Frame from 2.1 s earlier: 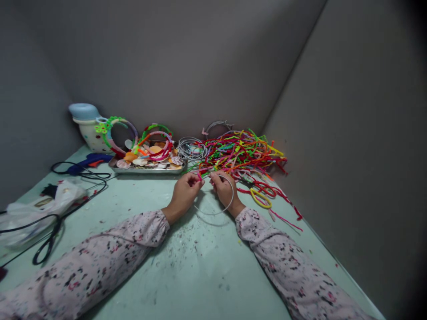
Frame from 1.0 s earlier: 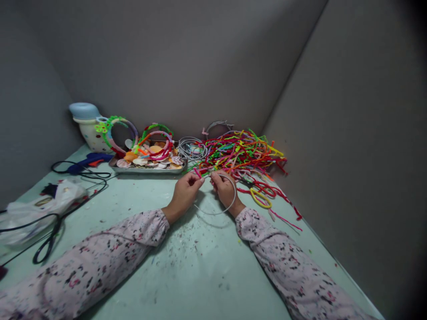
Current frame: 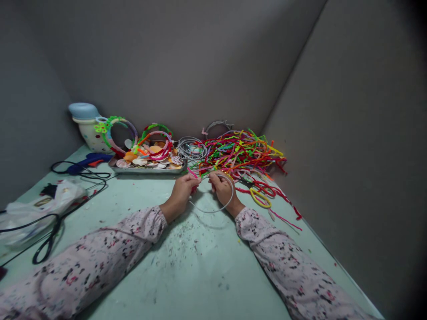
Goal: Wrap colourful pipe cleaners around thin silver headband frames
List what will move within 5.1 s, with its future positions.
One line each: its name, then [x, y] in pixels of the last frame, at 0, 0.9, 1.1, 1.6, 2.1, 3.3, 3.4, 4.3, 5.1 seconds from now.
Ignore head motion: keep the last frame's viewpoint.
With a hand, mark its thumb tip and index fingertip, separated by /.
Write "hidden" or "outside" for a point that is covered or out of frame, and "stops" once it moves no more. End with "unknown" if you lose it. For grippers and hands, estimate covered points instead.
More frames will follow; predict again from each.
left hand: [203, 179]/[197, 185] [202, 180]/[202, 178] stops

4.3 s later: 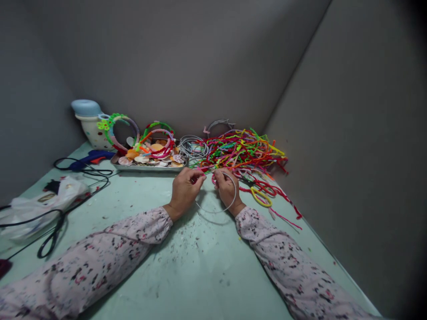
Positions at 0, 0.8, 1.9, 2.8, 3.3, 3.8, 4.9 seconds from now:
left hand: [204, 176]/[204, 176] [203, 177]/[205, 178] [202, 177]/[204, 179] [203, 176]/[203, 183] [206, 177]/[203, 186] [207, 180]/[206, 184] [207, 180]/[207, 183]

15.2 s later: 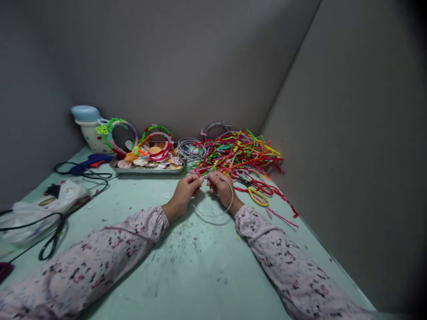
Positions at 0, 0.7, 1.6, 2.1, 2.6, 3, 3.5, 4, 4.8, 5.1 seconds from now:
left hand: [205, 178]/[199, 185] [204, 179]/[200, 185] [200, 177]/[198, 177] [201, 180]/[202, 179] stops

